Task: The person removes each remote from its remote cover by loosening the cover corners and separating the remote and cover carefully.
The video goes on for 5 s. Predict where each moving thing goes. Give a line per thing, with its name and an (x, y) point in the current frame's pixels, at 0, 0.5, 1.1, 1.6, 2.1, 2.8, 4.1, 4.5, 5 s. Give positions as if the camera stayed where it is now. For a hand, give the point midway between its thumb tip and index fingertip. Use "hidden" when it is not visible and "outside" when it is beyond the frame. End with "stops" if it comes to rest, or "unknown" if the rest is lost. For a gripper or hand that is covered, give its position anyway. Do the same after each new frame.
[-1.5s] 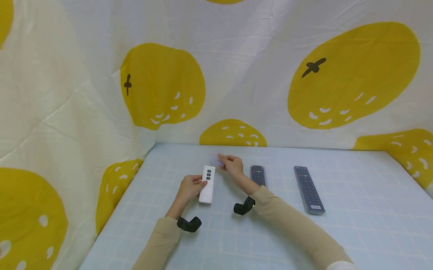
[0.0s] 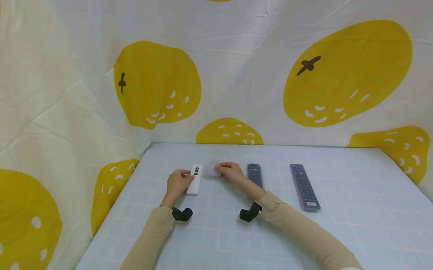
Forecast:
small clear remote cover: (211, 169) (210, 170) (214, 175) (214, 176) (215, 174) (215, 173) (212, 180) (216, 177) (216, 177)
left hand: (190, 175) (203, 168) (208, 174) (209, 178) (207, 178) (207, 180) (202, 188) (203, 184) (228, 182)
right hand: (216, 168) (215, 169) (218, 166) (219, 163) (220, 163) (221, 158) (217, 169) (219, 170) (232, 172)

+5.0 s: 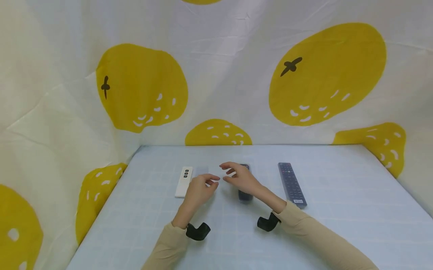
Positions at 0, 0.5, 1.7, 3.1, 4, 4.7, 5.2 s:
rounded black remote: (245, 194) (245, 194) (247, 180) (246, 177) (250, 175) (246, 169) (246, 166)
rounded translucent remote cover: (245, 194) (245, 194) (247, 180) (246, 177) (250, 175) (246, 169) (246, 168)
left hand: (216, 183) (230, 178) (239, 178) (238, 178) (240, 175) (240, 171) (240, 168)
right hand: (220, 173) (240, 169) (252, 178) (252, 179) (254, 178) (249, 170) (249, 167)

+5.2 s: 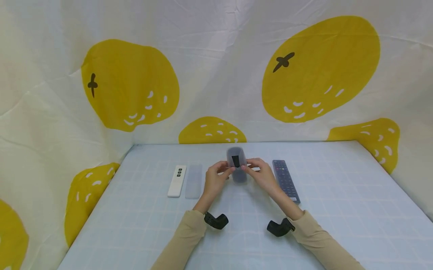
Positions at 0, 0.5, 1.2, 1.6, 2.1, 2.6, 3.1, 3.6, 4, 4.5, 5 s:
rounded black remote: (237, 165) (237, 172) (237, 181) stops
rounded translucent remote cover: (237, 167) (237, 174) (237, 181) stops
left hand: (233, 167) (233, 170) (231, 179) (231, 179) (230, 179) (226, 168) (229, 164) (230, 165) (230, 164) (230, 162) (229, 161)
right hand: (242, 165) (242, 168) (242, 177) (242, 178) (243, 179) (242, 165) (239, 163) stops

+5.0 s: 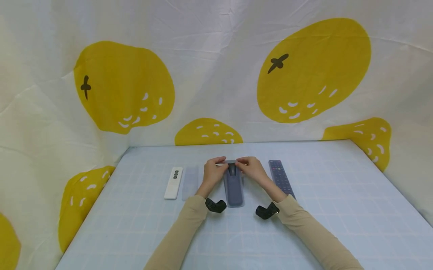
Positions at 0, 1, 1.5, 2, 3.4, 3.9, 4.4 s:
rounded black remote: (233, 184) (232, 185) (232, 182) (234, 178) (234, 171) stops
rounded translucent remote cover: (233, 184) (232, 185) (232, 183) (234, 179) stops
left hand: (226, 162) (225, 163) (225, 157) (226, 154) (228, 150) (229, 153) (229, 155)
right hand: (235, 163) (236, 163) (236, 158) (239, 154) (240, 150) (241, 152) (241, 155)

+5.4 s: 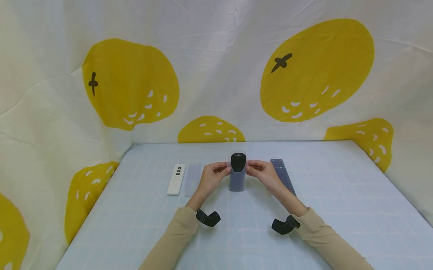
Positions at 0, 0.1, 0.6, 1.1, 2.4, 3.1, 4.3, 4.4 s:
left hand: (229, 168) (229, 168) (228, 172) (229, 173) (229, 182) (228, 186) (231, 179) (234, 176)
right hand: (246, 167) (246, 167) (246, 171) (246, 172) (246, 180) (246, 182) (247, 188) (248, 186)

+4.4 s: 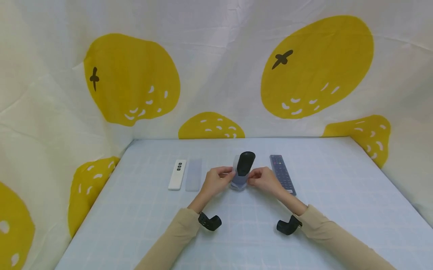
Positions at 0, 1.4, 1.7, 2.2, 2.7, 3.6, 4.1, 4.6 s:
rounded black remote: (243, 170) (240, 173) (240, 177) (240, 177) (240, 177) (243, 179) (242, 191) (240, 194)
rounded translucent remote cover: (239, 181) (239, 184) (238, 187) (239, 188) (238, 188) (240, 189) (239, 174) (238, 168)
left hand: (234, 172) (230, 179) (231, 183) (230, 186) (229, 187) (232, 185) (233, 178) (233, 169)
right hand: (247, 182) (248, 177) (248, 182) (247, 185) (247, 185) (248, 187) (246, 181) (245, 167)

